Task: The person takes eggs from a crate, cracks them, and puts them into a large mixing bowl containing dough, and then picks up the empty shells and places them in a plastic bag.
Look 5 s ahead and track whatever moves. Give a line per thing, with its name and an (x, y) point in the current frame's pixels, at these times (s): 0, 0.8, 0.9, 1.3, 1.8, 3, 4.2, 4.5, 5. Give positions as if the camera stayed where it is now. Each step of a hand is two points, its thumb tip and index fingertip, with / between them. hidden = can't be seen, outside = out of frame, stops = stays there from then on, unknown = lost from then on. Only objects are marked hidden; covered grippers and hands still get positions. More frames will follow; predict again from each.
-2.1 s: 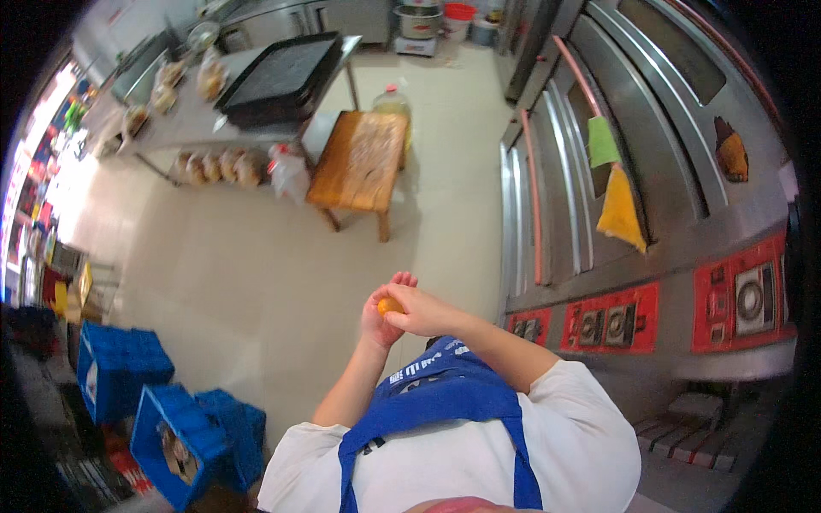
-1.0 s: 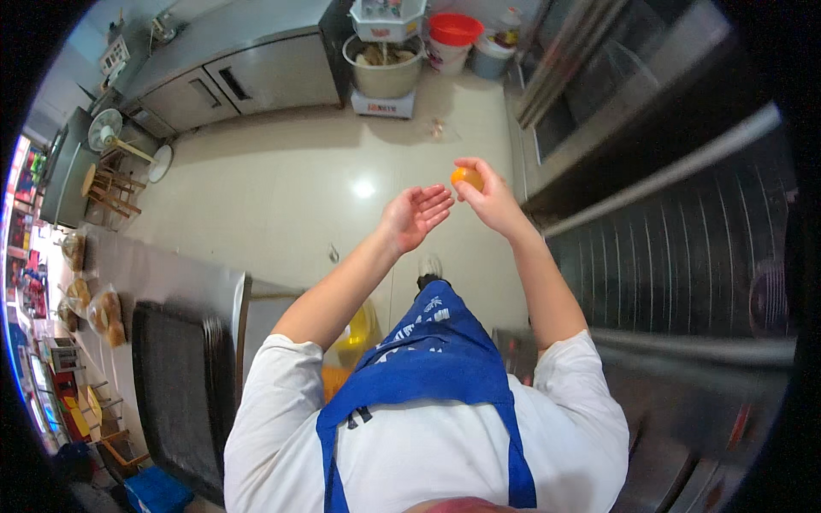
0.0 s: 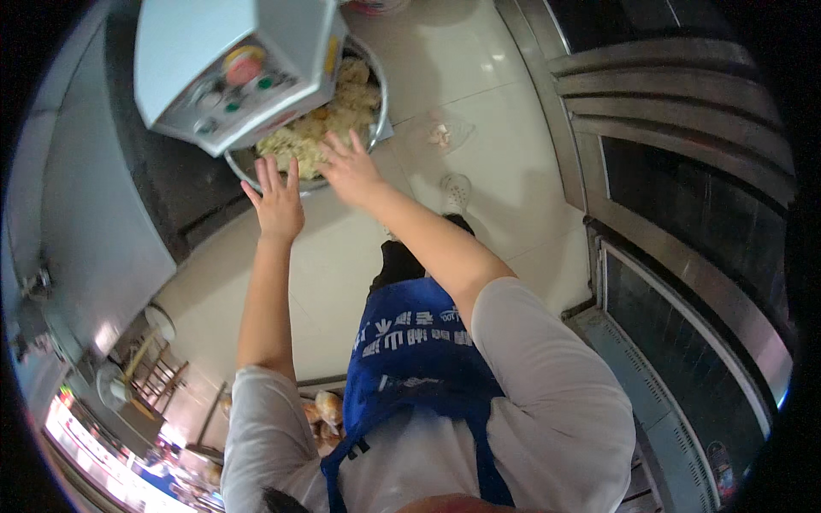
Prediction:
clear plastic bag: (446, 135) (446, 135) (449, 126) (446, 130) (440, 150) (553, 433) (533, 502) (520, 506) outside
cracked eggshells: (440, 135) (437, 138) (436, 138) (435, 139) (442, 147) (562, 455) (529, 511) outside outside
pale brown egg: hidden (436, 117) (436, 117) hidden hidden (569, 421) hidden hidden hidden
left hand: (301, 193)/(285, 161) (423, 152)/(418, 127) (422, 150)/(429, 124) (424, 138)/(441, 125) (430, 152)/(432, 138) (557, 423)/(567, 419) (537, 502)/(530, 502) (521, 508)/(516, 506) outside
right hand: (329, 176)/(317, 158) (436, 153)/(434, 138) (434, 153)/(431, 137) (435, 147)/(431, 141) (441, 154)/(440, 143) (560, 457)/(571, 455) (530, 512)/outside outside outside

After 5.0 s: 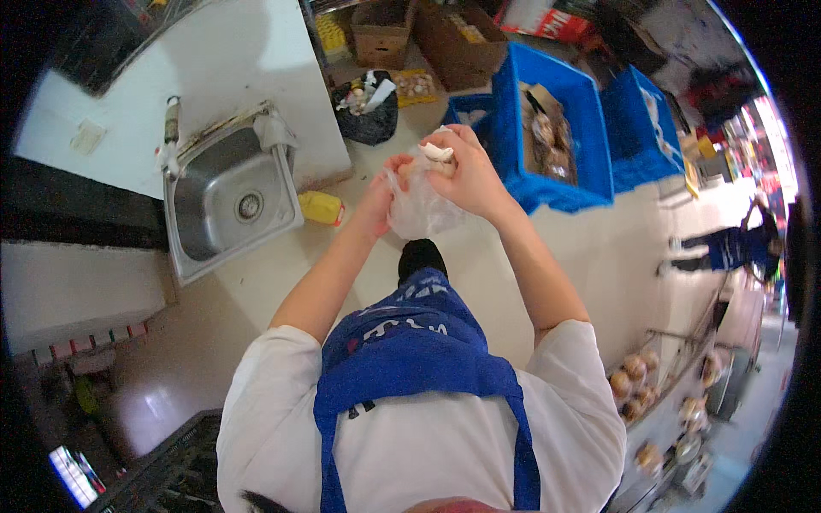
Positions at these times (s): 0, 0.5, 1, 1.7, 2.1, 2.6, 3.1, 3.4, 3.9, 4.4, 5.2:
clear plastic bag: (418, 205) (383, 91) (364, 39) (347, 8) (350, 4) (350, 11) (342, 12) (348, 7) (352, 13) outside outside
cracked eggshells: (437, 155) (352, 52) hidden hidden hidden hidden hidden hidden hidden hidden hidden
pale brown egg: hidden (362, 79) (338, 37) (334, 7) (334, 0) (336, 6) (324, 9) (330, 5) (333, 10) (363, 14) hidden
left hand: (406, 181)/(409, 160) (365, 86)/(362, 75) (347, 40)/(338, 36) (327, 12)/(321, 7) (330, 4)/(322, 1) (331, 9)/(322, 9) (329, 8)/(315, 13) (344, 7)/(328, 6) (346, 13)/(331, 10) (369, 19)/(366, 10) (406, 22)/(417, 20)
right hand: (436, 171)/(430, 144) (362, 57)/(356, 46) (349, 24)/(347, 24) (358, 5)/outside outside/(358, 0) (354, 12)/(347, 7) (362, 23)/(362, 22) (356, 42)/(352, 43) (358, 20)/(353, 15) outside outside

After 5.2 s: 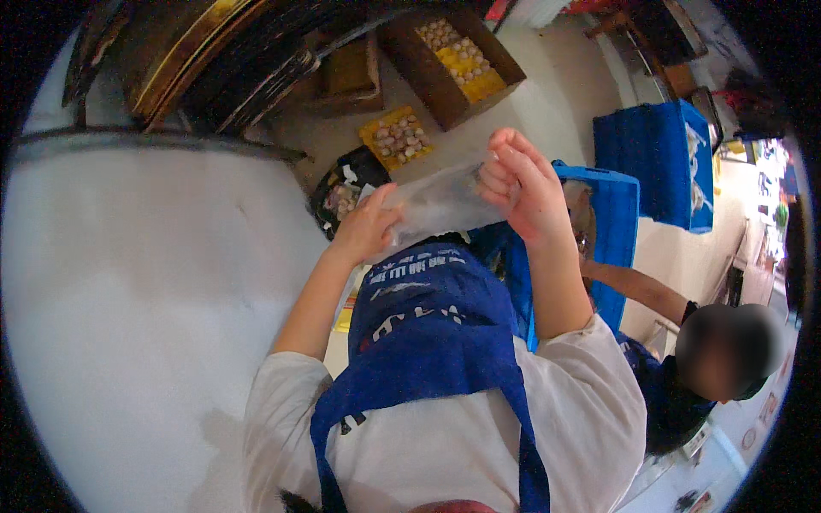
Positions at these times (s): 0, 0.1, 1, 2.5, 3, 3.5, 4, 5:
clear plastic bag: (439, 205) (448, 208) (469, 123) (417, 116) (420, 106) (421, 95) (444, 99) (429, 106)
left hand: (384, 233)/(399, 220) (385, 229)/(401, 218) (404, 128)/(411, 124) (400, 128)/(386, 125) (401, 118)/(388, 112) (411, 109)/(396, 101) (428, 112)/(412, 103) (417, 117)/(397, 113)
right hand: (500, 147)/(494, 143) (520, 159)/(514, 157) (516, 130)/(519, 129) (427, 75)/(433, 73) (416, 71)/(425, 73) (440, 83)/(444, 81) (422, 136)/(423, 134) (437, 88)/(434, 85)

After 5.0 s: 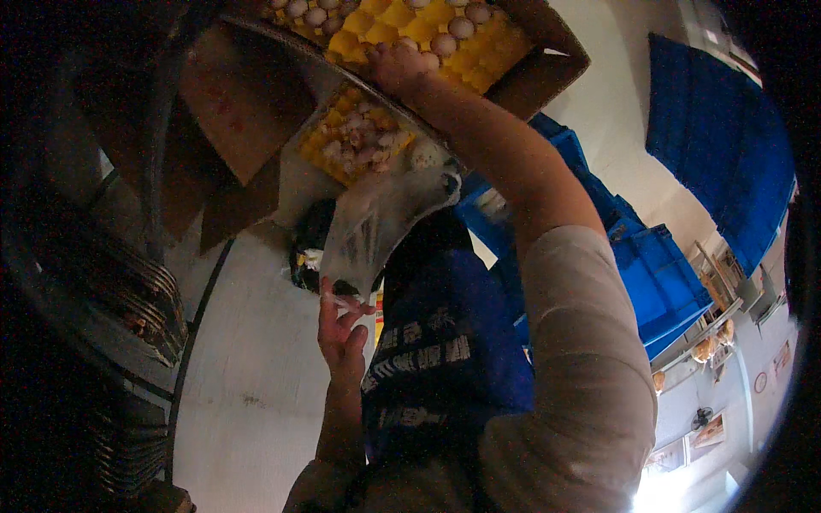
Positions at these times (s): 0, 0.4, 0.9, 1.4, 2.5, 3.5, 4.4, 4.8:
clear plastic bag: (375, 218) (386, 207) (380, 211) (373, 211) (359, 246) (360, 218) (357, 208) (360, 207)
handful of eggs: (403, 51) (434, 54) (432, 57) (433, 58) (345, 219) hidden hidden hidden
handful of eggs: (421, 90) (421, 90) (421, 90) (421, 90) (421, 90) (413, 80) (411, 82) (424, 124)
left hand: (362, 325)/(325, 281) (367, 317)/(333, 272) (364, 311)/(327, 266) (345, 305)/(306, 260) (349, 354)/(305, 298) (352, 332)/(314, 281) (352, 319)/(316, 269) (364, 326)/(326, 269)
right hand: (383, 74)/(375, 64) (424, 59)/(428, 43) (427, 72)/(418, 53) (439, 68)/(440, 45) (352, 229)/(350, 210) (425, 91)/(431, 81) (409, 93)/(414, 85) (420, 138)/(442, 127)

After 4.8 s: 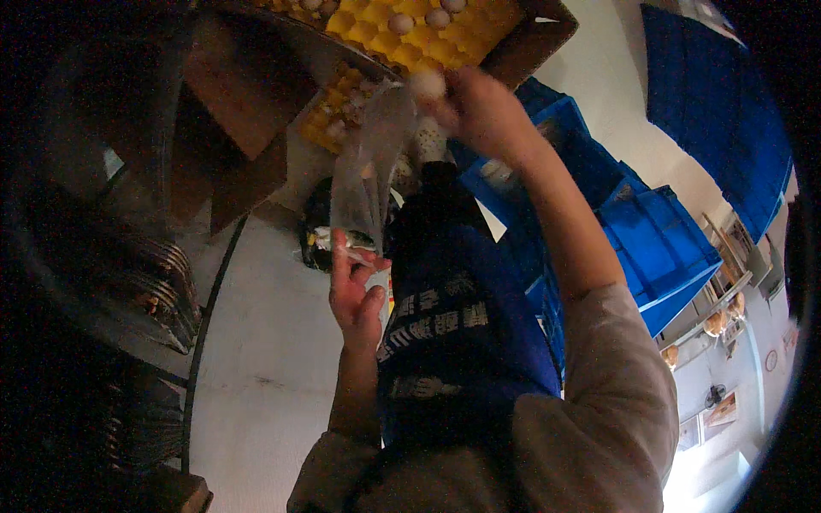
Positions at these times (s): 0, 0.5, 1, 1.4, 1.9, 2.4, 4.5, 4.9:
clear plastic bag: (369, 167) (384, 182) (381, 195) (395, 181) (361, 179) (353, 167) (505, 502) (537, 505)
handful of eggs: (453, 4) (453, 4) (453, 4) (453, 4) outside outside hidden (529, 428)
left hand: (379, 283)/(338, 231) (422, 308)/(387, 242) (384, 314)/(357, 255) (376, 311)/(350, 255) (340, 296)/(321, 244) (324, 290)/(315, 242) outside/(490, 486) outside/(540, 499)
right hand: (424, 100)/(444, 91) (359, 188)/(360, 181) (374, 196)/(365, 181) (442, 193)/(429, 181) outside outside (465, 378)/(474, 364) (520, 416)/(522, 409)

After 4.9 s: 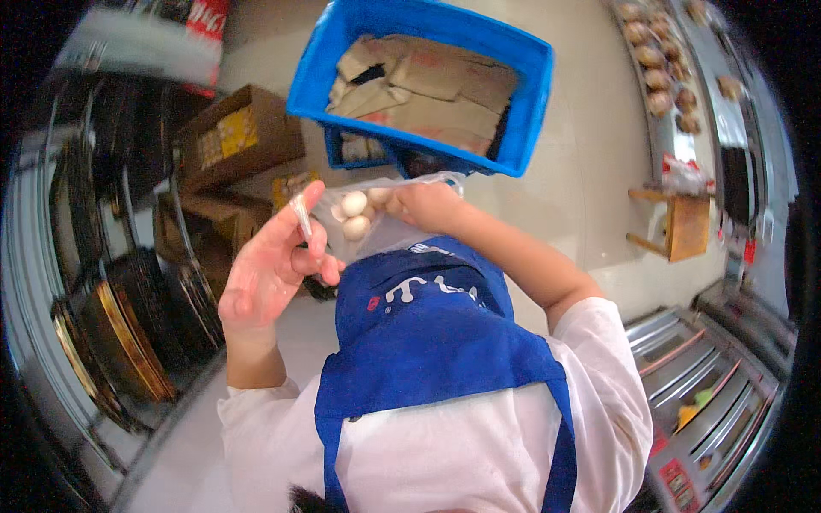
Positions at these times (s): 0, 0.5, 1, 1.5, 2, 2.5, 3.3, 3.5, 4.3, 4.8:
clear plastic bag: (372, 221) (607, 227) (714, 280) (730, 311) (733, 335) (748, 318) (768, 240) (773, 223) (777, 164) (775, 162)
left hand: (235, 305)/(315, 191) (673, 231)/(631, 171) (712, 283)/(721, 266) (720, 332)/(718, 325) (733, 337)/(732, 334) (755, 321)/(755, 320) (765, 241)/(766, 236) (772, 222)/(772, 220) (776, 162)/(776, 164) unknown
right hand: (404, 212)/(410, 208) (575, 289)/(583, 282) (705, 291)/(709, 289) (731, 325)/(728, 328) (732, 330)/(735, 333) (742, 310)/(741, 310) (771, 234)/(771, 233) (775, 217)/(775, 217) (778, 169)/(777, 170) (776, 166)/(775, 167)

